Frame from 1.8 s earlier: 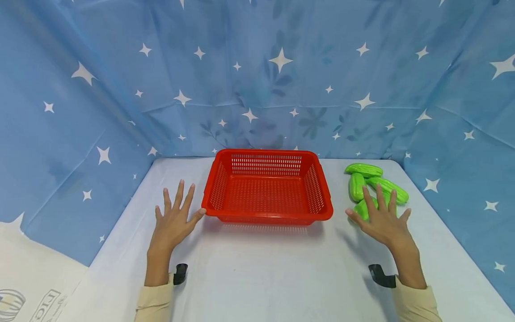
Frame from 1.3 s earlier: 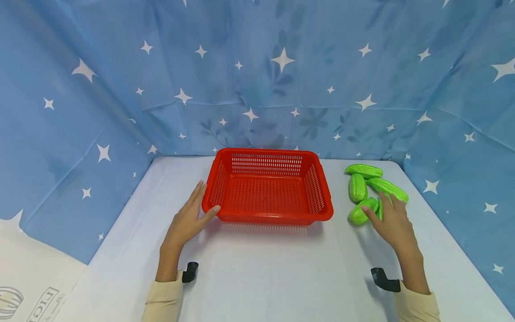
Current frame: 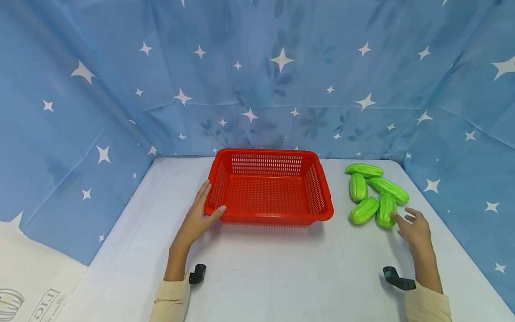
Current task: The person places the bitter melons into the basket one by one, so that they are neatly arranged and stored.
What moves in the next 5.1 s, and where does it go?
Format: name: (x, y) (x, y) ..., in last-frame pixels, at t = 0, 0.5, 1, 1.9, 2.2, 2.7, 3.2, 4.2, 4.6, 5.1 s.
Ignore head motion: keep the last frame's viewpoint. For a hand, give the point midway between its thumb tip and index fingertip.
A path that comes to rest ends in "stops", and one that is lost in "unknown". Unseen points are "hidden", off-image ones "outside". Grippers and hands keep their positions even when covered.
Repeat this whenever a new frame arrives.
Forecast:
green bitter melon: (386, 210) (386, 210) (386, 211) (385, 190) (368, 181) (315, 168) (274, 166) (239, 181) (236, 182) (235, 185)
right hand: (408, 210) (402, 210) (399, 211) (394, 194) (377, 183) (323, 167) (280, 166) (242, 184) (238, 184) (238, 186)

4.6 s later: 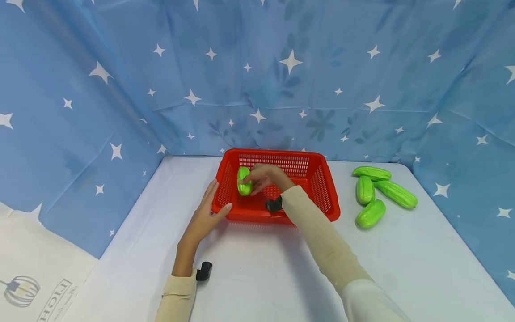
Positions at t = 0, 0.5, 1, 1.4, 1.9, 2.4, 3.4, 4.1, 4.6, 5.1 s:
right hand: (245, 184) (245, 186) (241, 187) (242, 185) (244, 183) (245, 182) (275, 161) (376, 178) (384, 204) (380, 213)

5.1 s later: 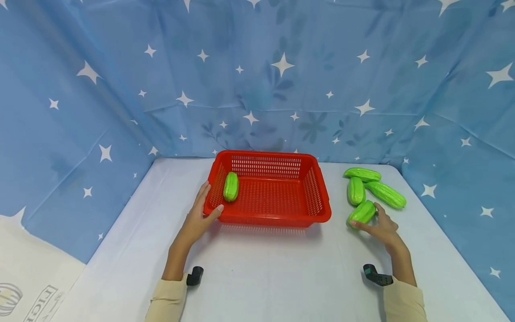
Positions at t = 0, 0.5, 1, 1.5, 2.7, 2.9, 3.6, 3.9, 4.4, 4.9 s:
green bitter melon: (361, 215) (363, 214) (368, 205) (370, 201) (343, 180) (338, 178) (311, 171) (295, 164) (268, 165) (253, 175)
right hand: (370, 214) (371, 214) (378, 205) (380, 202) (359, 174) (353, 171) (322, 166) (304, 160) (271, 163) (256, 175)

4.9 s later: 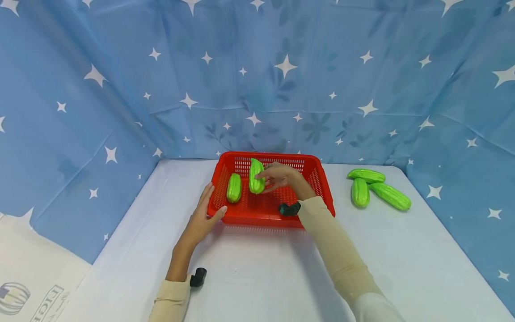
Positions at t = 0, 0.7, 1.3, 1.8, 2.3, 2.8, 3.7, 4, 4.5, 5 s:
green bitter melon: (257, 176) (256, 186) (253, 189) (249, 188) stops
right hand: (259, 176) (260, 184) (256, 188) (252, 187) (254, 185) (255, 185) (254, 185) (256, 185) (260, 178) (293, 158)

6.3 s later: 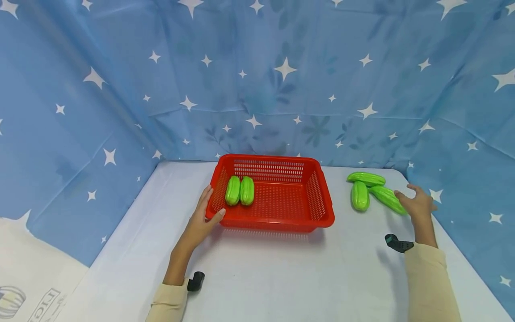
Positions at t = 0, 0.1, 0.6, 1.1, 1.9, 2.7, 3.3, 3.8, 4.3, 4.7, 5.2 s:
green bitter melon: (389, 199) (389, 199) (389, 199) (387, 196) (396, 196) (393, 192) (389, 185) (379, 172) (368, 165) (349, 160) (328, 156)
right hand: (411, 189) (412, 192) (409, 200) (400, 195) (407, 194) (402, 191) (400, 182) (389, 168) (379, 160) (359, 155) (338, 152)

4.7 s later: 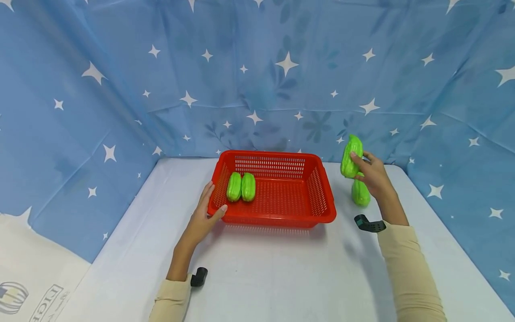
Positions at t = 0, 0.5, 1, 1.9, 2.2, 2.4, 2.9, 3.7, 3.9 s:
green bitter melon: (352, 157) (331, 153) (311, 157) (284, 166) (279, 170) (278, 173) (271, 184) (264, 189) (263, 189)
right hand: (362, 151) (339, 149) (320, 152) (289, 162) (282, 167) (280, 172) (275, 180) (268, 185) (266, 186)

